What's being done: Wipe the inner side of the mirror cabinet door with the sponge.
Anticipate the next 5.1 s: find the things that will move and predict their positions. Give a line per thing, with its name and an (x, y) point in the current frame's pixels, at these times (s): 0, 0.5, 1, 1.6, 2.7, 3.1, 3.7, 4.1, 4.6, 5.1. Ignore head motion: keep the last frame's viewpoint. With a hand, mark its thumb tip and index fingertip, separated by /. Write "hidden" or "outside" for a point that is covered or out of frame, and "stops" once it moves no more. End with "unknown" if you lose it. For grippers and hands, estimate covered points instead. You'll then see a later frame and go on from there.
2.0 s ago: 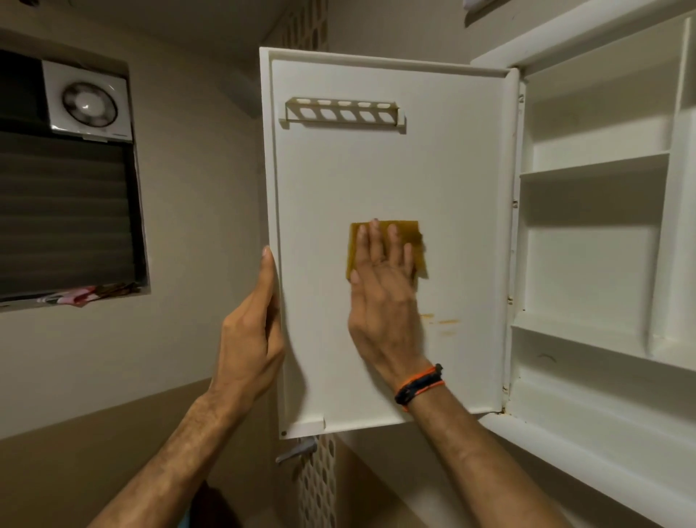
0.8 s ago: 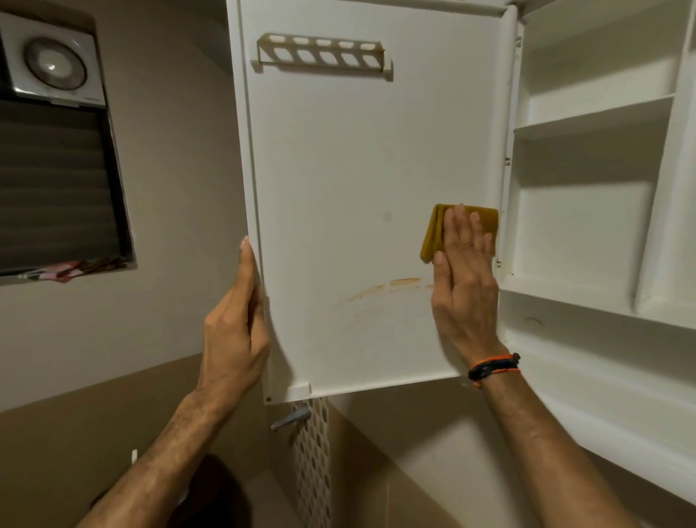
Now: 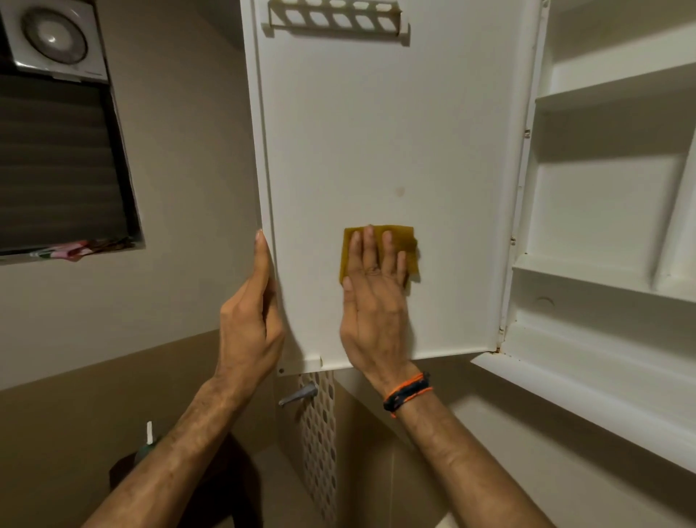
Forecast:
yellow sponge cloth: (380, 254) (317, 265) (404, 274) (474, 301) (368, 324) (465, 316) (374, 334) (465, 328) (355, 351) (333, 365)
white-framed mirror cabinet door: (394, 172) (393, 172) (395, 173) (395, 178) (394, 180) (394, 181) (395, 182) (395, 181) (391, 184) (374, 186)
left hand: (277, 287)/(254, 234) (281, 286)/(261, 236) (281, 307)/(266, 256) (278, 327)/(259, 273) (285, 339)/(265, 291) (278, 348)/(263, 296) (279, 347)/(262, 296) (279, 349)/(262, 296) (281, 345)/(265, 294) (278, 338)/(258, 291)
right hand: (351, 277)/(363, 234) (288, 299)/(292, 252) (393, 299)/(397, 257) (460, 324)/(472, 287) (365, 350)/(361, 308) (453, 338)/(464, 303) (372, 361)/(367, 322) (453, 348)/(460, 314) (326, 382)/(342, 338) (352, 404)/(326, 350)

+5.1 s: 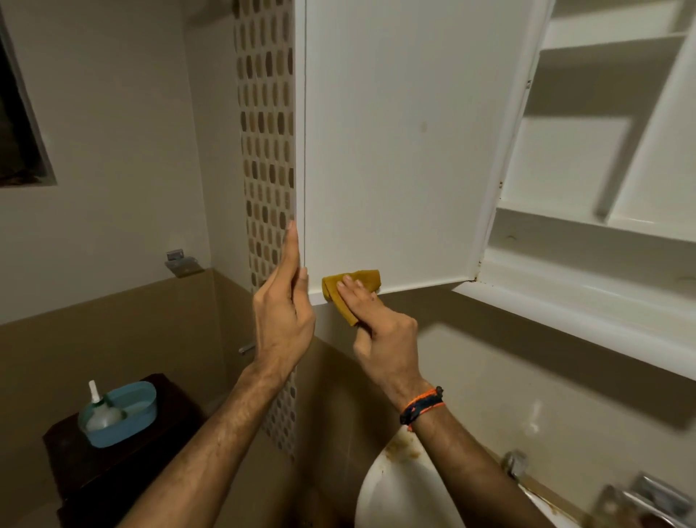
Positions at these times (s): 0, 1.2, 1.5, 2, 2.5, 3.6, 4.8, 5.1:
yellow sponge cloth: (350, 293) (358, 16) outside outside outside (310, 148) (298, 221) (306, 290)
white-framed mirror cabinet door: (413, 118) (410, 127) (401, 126) (389, 116) (387, 119) (383, 93) (392, 102) (400, 98)
left hand: (304, 267)/(285, 220) (289, 101)/(279, 67) (302, 65)/(298, 29) (305, 73)/(302, 30) (303, 68)/(292, 17) (301, 222)/(294, 198) (275, 297)/(301, 279) (268, 252)/(307, 267)
right hand: (368, 326)/(345, 279) (344, 20)/outside outside outside outside (298, 150)/(310, 140) (270, 228)/(306, 227) (290, 305)/(303, 289)

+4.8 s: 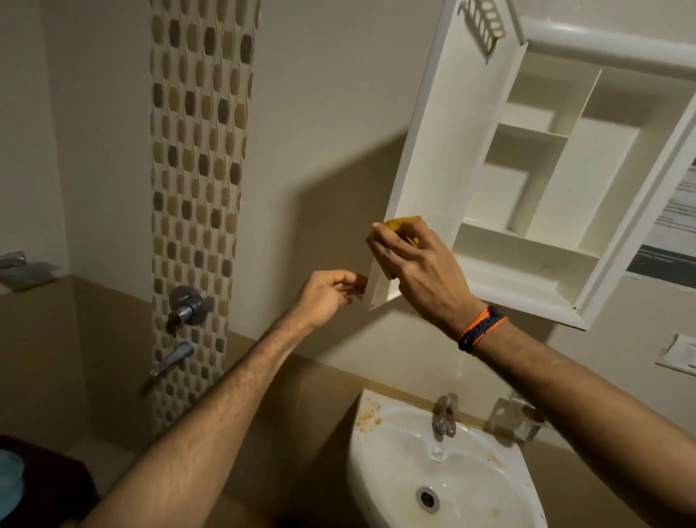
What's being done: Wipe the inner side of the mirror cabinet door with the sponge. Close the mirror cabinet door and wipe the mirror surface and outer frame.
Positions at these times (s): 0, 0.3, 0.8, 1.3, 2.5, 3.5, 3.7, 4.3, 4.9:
yellow sponge cloth: (396, 237) (378, 294) (403, 331) (413, 267) (615, 278) (594, 267) (618, 246) outside (674, 64)
white-framed mirror cabinet door: (448, 147) (449, 144) (453, 143) (465, 134) (547, 185) (536, 168) stops
left hand: (338, 304)/(366, 285) (333, 262)/(359, 274) (366, 265)/(374, 260) (386, 266)/(392, 233) (564, 293)/(586, 272) (556, 268)/(569, 252) (564, 252)/(579, 237) (623, 132)/(632, 104) (618, 104)/(650, 40)
right hand: (391, 245)/(380, 240) (373, 309)/(364, 294) (412, 336)/(397, 300) (413, 273)/(409, 241) (626, 288)/(614, 272) (598, 263)/(583, 256) (620, 254)/(605, 246) (690, 138)/outside (648, 87)/(690, 36)

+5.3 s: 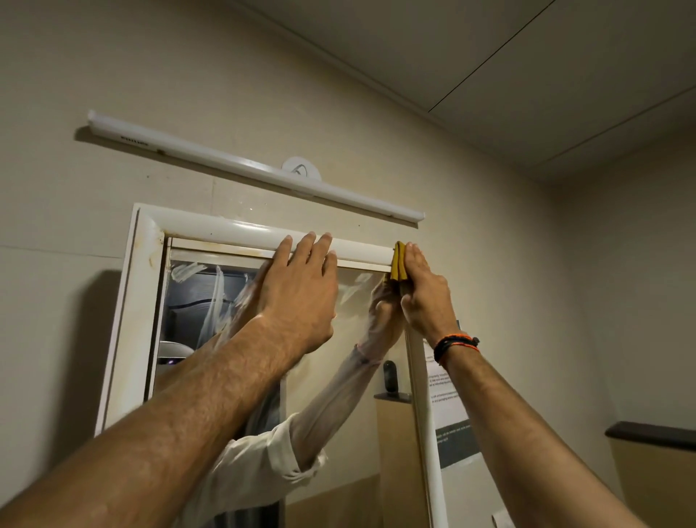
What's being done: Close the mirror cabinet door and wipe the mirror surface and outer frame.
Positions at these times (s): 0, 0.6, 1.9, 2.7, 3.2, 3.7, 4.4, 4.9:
yellow sponge cloth: (402, 262) (391, 262) (286, 249) (223, 249) (180, 235) (191, 254) (325, 274) (354, 274)
left hand: (336, 309)/(334, 240) (337, 306)/(334, 239) (267, 278)/(253, 212) (143, 231)/(146, 193) (121, 248)/(128, 195) (93, 289)/(116, 253) (123, 306)/(115, 252) (135, 322)/(113, 254)
right hand: (417, 290)/(411, 241) (388, 285)/(391, 237) (260, 269)/(283, 215) (210, 271)/(214, 215) (176, 260)/(165, 190) (184, 275)/(181, 209) (329, 302)/(321, 250) (362, 303)/(363, 255)

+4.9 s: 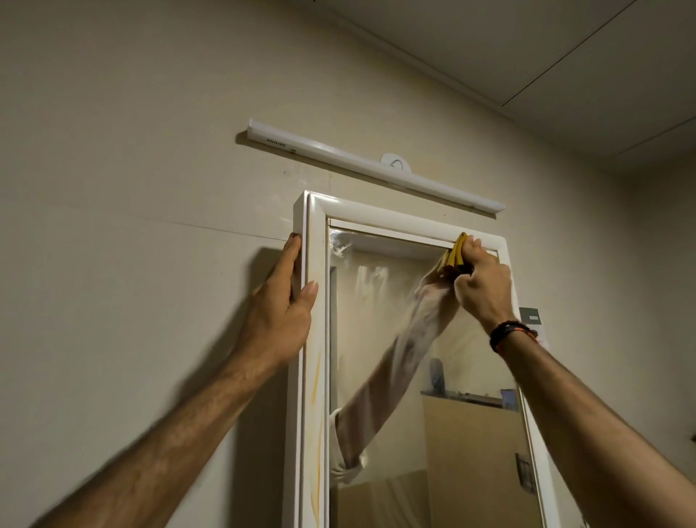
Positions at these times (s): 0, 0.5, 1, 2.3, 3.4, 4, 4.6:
yellow sponge cloth: (461, 255) (359, 234) (322, 222) (320, 343) (321, 500) (321, 486) outside
left hand: (314, 281)/(296, 229) (314, 281)/(296, 229) (310, 292)/(304, 238) (251, 429)/(294, 397) outside outside outside
right hand: (471, 280)/(469, 238) (351, 255)/(353, 204) (315, 247)/(314, 193) (318, 377)/(304, 314) outside/(306, 467) (326, 525)/(308, 454) outside

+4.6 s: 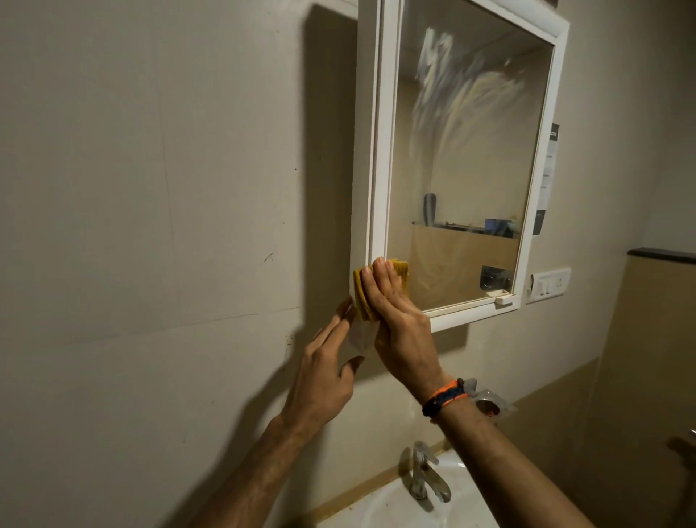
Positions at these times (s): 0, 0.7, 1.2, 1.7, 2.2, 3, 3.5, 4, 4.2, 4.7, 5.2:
yellow sponge cloth: (380, 287) (378, 329) (377, 329) (377, 359) (401, 352) (400, 324) (399, 319) (406, 316) (456, 304) (422, 314) (407, 318)
left hand: (362, 360)/(354, 305) (358, 380)/(346, 316) (356, 385)/(346, 319) (350, 393)/(351, 320) (364, 360)/(349, 309) (371, 339)/(346, 302) (370, 341)/(346, 299) (365, 343)/(347, 303) stops
right hand: (372, 308)/(371, 267) (387, 353)/(369, 311) (390, 355)/(370, 308) (388, 389)/(370, 333) (407, 370)/(401, 335) (401, 348)/(410, 333) (383, 355)/(409, 313) (402, 360)/(426, 311) (438, 337)/(471, 298) (418, 357)/(442, 306) (395, 361)/(421, 308)

